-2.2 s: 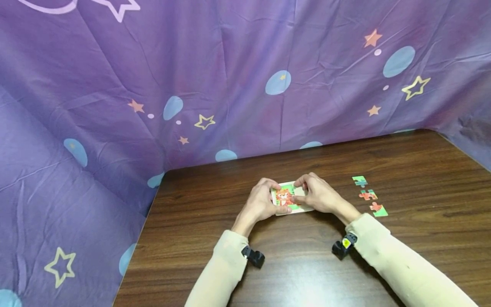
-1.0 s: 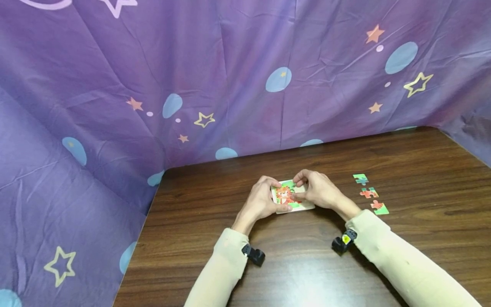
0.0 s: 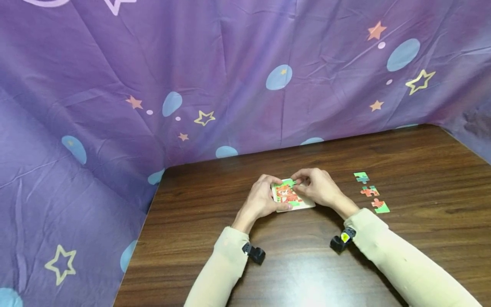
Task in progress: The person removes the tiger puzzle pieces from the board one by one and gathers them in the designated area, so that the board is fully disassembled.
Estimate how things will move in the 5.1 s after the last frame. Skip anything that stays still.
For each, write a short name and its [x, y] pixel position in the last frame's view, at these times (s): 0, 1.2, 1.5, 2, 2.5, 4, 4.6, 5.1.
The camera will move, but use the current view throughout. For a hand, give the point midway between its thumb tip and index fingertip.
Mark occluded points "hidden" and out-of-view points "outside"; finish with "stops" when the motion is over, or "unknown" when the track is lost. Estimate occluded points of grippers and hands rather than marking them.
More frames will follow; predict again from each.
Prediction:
green and orange puzzle piece: [288, 182] [291, 181] [302, 170] [336, 148] [343, 151] [340, 179] stops
right hand: [299, 184] [302, 182] [311, 170] [345, 149] [352, 151] [349, 177] stops

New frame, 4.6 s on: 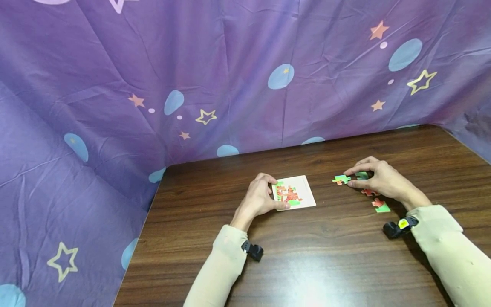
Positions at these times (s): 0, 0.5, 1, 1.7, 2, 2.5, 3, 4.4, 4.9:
right hand: [350, 178] [349, 178] [349, 177] [347, 156] [338, 150] [312, 157] [299, 175] [297, 192] [297, 191]

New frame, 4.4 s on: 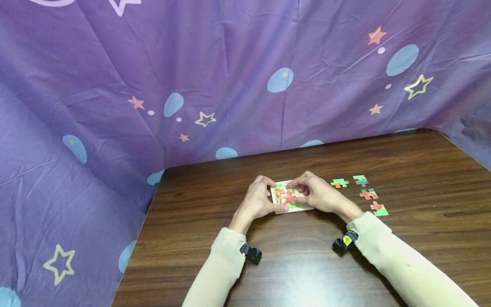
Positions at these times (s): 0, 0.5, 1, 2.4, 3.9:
orange and white puzzle piece: [290, 195] [290, 195] [290, 195] [291, 193] [296, 181]
right hand: [296, 194] [296, 194] [295, 193] [296, 190] [302, 178]

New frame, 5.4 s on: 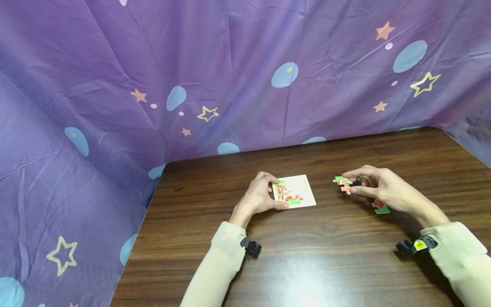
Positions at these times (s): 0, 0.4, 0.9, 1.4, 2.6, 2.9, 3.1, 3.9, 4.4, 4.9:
right hand: [351, 182] [354, 187] [353, 190] [353, 190] [360, 183] [363, 180] [363, 176] [331, 162] [313, 177] [307, 188]

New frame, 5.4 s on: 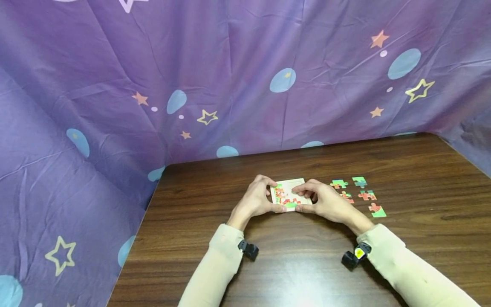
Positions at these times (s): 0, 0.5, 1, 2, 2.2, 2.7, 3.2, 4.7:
orange puzzle piece with green edge: [292, 203] [291, 204] [291, 204] [291, 202] [291, 202] [291, 201] [292, 195] [348, 191]
right hand: [299, 198] [299, 202] [300, 202] [300, 200] [300, 201] [300, 199] [301, 193] [355, 189]

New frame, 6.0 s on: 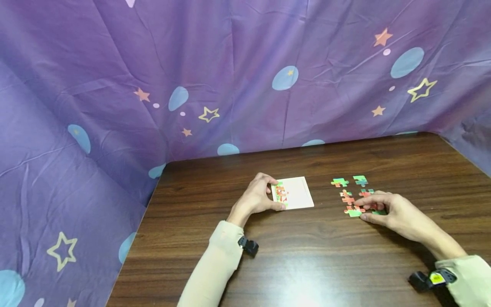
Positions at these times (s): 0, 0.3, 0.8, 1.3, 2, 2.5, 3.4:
right hand: [361, 208] [361, 208] [361, 207] [360, 206] [357, 182] [324, 166] [291, 172]

